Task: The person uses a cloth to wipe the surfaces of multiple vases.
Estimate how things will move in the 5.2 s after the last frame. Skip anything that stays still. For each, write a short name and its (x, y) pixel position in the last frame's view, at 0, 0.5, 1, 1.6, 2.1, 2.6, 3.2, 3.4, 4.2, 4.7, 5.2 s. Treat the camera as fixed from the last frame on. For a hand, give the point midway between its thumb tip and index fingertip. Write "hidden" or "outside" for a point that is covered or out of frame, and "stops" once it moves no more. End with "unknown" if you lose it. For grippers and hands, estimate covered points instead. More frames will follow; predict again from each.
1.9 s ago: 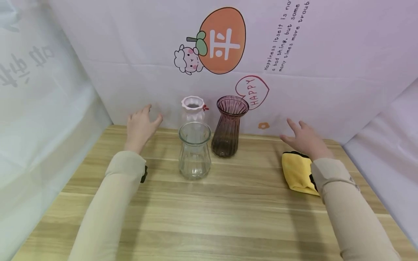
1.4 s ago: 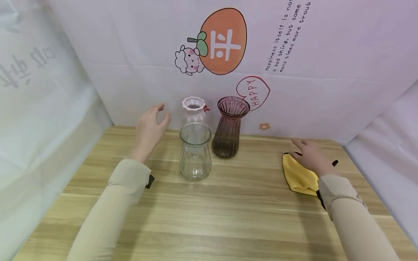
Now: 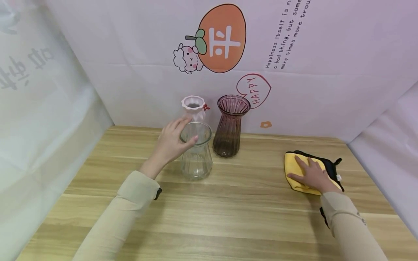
clear glass vase: (196, 153) (196, 153) (198, 153) (204, 154) (203, 154) (204, 154) (204, 154) (205, 154) stops
yellow and black cloth: (311, 173) (310, 172) (311, 172) (311, 171) (299, 163) (280, 150) (258, 148) (249, 150) (228, 158) (221, 158) (219, 157)
left hand: (198, 127) (202, 133) (204, 132) (210, 133) (210, 133) (210, 134) (210, 134) (211, 134) (217, 134) stops
right hand: (296, 165) (296, 167) (297, 166) (300, 164) (299, 155) (284, 145) (262, 143) (254, 144) (233, 147) (228, 147) (227, 148)

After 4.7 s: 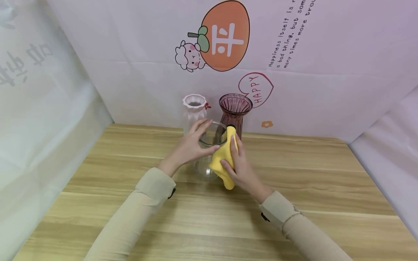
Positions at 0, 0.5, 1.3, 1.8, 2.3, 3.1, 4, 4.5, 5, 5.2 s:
yellow and black cloth: (225, 158) (224, 158) (225, 161) (228, 165) (231, 171) (232, 172) (226, 162) (227, 168) stops
right hand: (230, 147) (229, 148) (228, 154) (229, 156) (231, 162) (232, 164) (228, 152) (229, 158) stops

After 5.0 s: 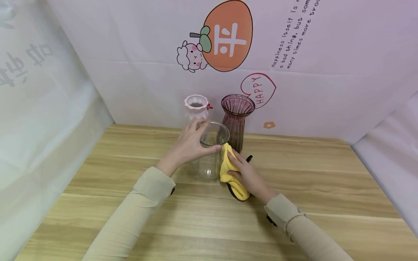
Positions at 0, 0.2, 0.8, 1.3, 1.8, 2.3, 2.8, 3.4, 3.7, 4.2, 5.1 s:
yellow and black cloth: (231, 172) (230, 170) (226, 164) (228, 169) (229, 172) (227, 162) (225, 164) (227, 169) (225, 164) (223, 163) (226, 171)
right hand: (231, 162) (231, 160) (229, 156) (230, 161) (231, 163) (230, 152) (227, 154) (228, 159) (229, 153) (226, 151) (227, 159)

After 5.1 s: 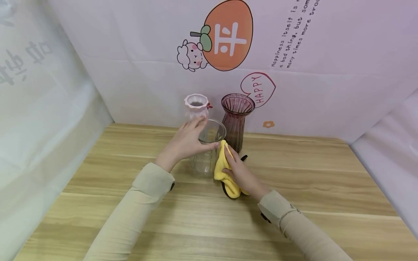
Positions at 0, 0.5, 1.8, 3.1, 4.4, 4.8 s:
yellow and black cloth: (226, 170) (223, 163) (222, 160) (223, 160) (222, 164) (224, 167)
right hand: (227, 158) (225, 149) (225, 148) (224, 149) (224, 151) (224, 156)

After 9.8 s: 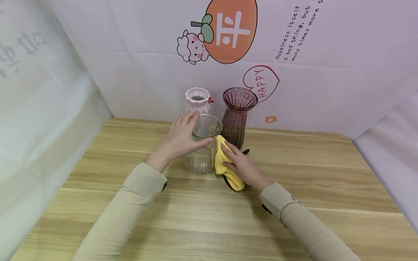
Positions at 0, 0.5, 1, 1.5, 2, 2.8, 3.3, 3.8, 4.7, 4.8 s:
yellow and black cloth: (227, 164) (223, 154) (223, 162) (224, 162) (222, 158) (223, 160) (222, 161) (224, 165) stops
right hand: (226, 154) (224, 145) (223, 151) (224, 151) (223, 148) (223, 150) (222, 150) (223, 155) stops

